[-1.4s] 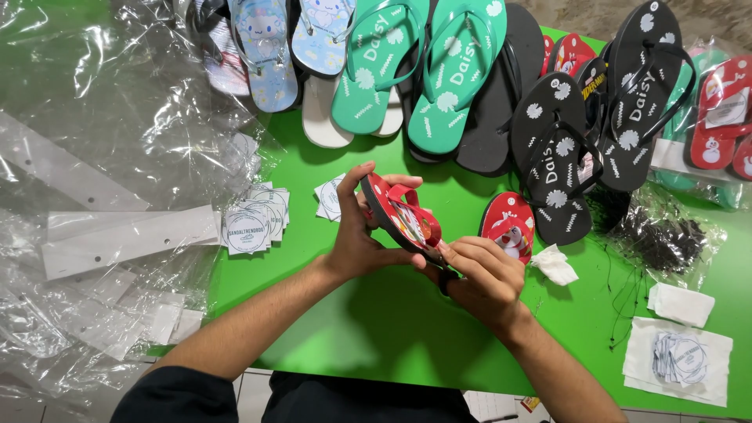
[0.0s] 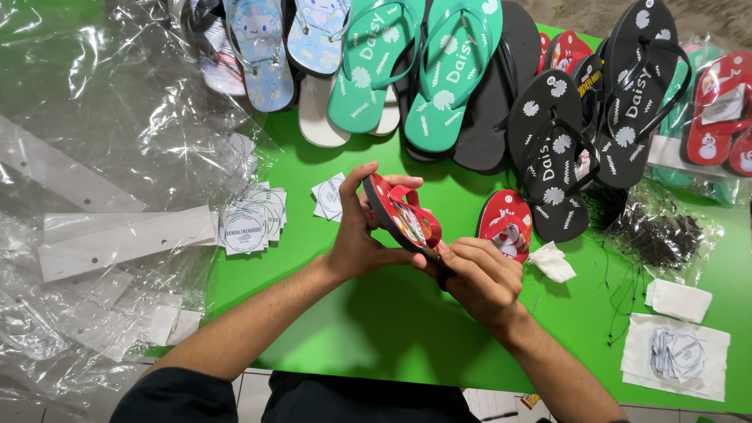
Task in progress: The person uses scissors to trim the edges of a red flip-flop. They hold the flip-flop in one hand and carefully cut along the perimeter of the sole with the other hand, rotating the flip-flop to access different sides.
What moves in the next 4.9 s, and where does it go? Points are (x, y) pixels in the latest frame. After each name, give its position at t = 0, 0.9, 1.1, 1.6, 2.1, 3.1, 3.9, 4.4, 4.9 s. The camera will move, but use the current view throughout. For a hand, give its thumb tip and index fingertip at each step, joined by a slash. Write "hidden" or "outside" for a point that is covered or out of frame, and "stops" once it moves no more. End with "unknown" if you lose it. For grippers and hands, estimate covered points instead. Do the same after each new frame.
right hand: (438, 250)/(437, 252) (423, 253)/(437, 246) (421, 254)/(439, 247) (422, 257)/(441, 256) (420, 257)/(441, 261) (420, 257)/(441, 258) (423, 256)/(441, 258) (421, 252)/(441, 257) (420, 251)/(440, 257)

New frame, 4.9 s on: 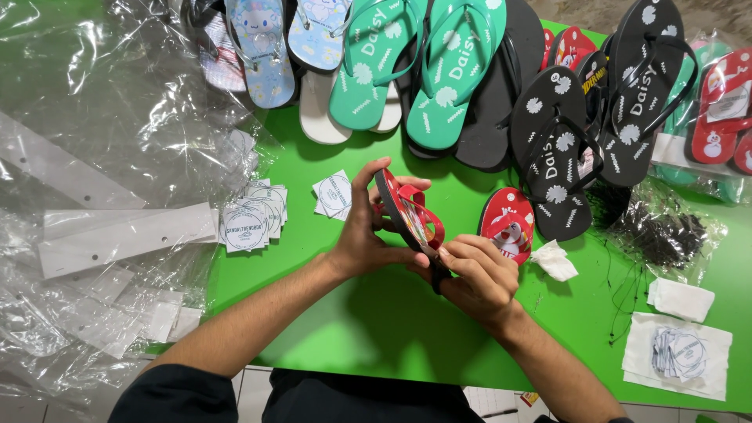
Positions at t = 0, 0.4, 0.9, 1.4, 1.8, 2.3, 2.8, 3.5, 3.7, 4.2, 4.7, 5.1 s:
red cartoon-print flip-flop: (415, 224) (414, 224) (415, 226) (416, 224) (417, 223) (417, 224) (417, 225) (436, 222) (441, 242) (403, 184) (394, 192) (394, 197)
black-handled scissors: (437, 270) (439, 269) (438, 269) (437, 269) (436, 268) (436, 268) (437, 268) (470, 249) (477, 248) (474, 249) (444, 263) (448, 257)
left hand: (428, 259)/(383, 159) (428, 260)/(381, 160) (427, 259)/(381, 162) (429, 261)/(385, 161) (429, 260)/(385, 159) (430, 260)/(384, 158) (429, 264)/(384, 160) (385, 214)/(424, 177) (404, 273)/(441, 236) (414, 235)/(397, 181) (399, 219)/(396, 191) (409, 233)/(398, 189)
right hand: (420, 248)/(441, 254) (422, 250)/(443, 254) (421, 249)/(442, 253) (424, 249)/(442, 255) (423, 249)/(442, 255) (423, 249)/(443, 258) (429, 250)/(443, 255) (485, 243)/(482, 248) (490, 239)/(490, 246) (451, 238)/(477, 232) (420, 259)/(444, 251) (428, 251)/(450, 248)

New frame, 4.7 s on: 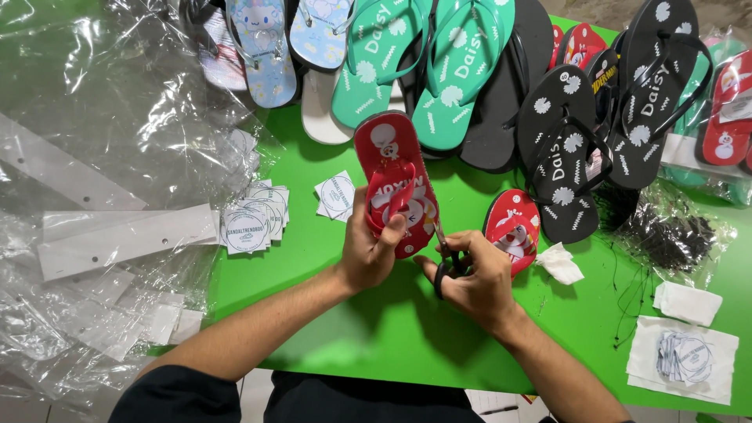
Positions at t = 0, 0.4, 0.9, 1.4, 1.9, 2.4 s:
red cartoon-print flip-flop: (397, 186) (397, 191) (395, 190) (410, 198) stops
left hand: (402, 214)/(399, 185) (412, 228)/(401, 183) (403, 213)/(401, 176) (416, 228)/(414, 209) (413, 226)/(414, 210) (419, 223)/(416, 204)
right hand: (423, 254)/(448, 247) (431, 246)/(454, 244) (433, 252)/(454, 246) (445, 243)/(462, 241) stops

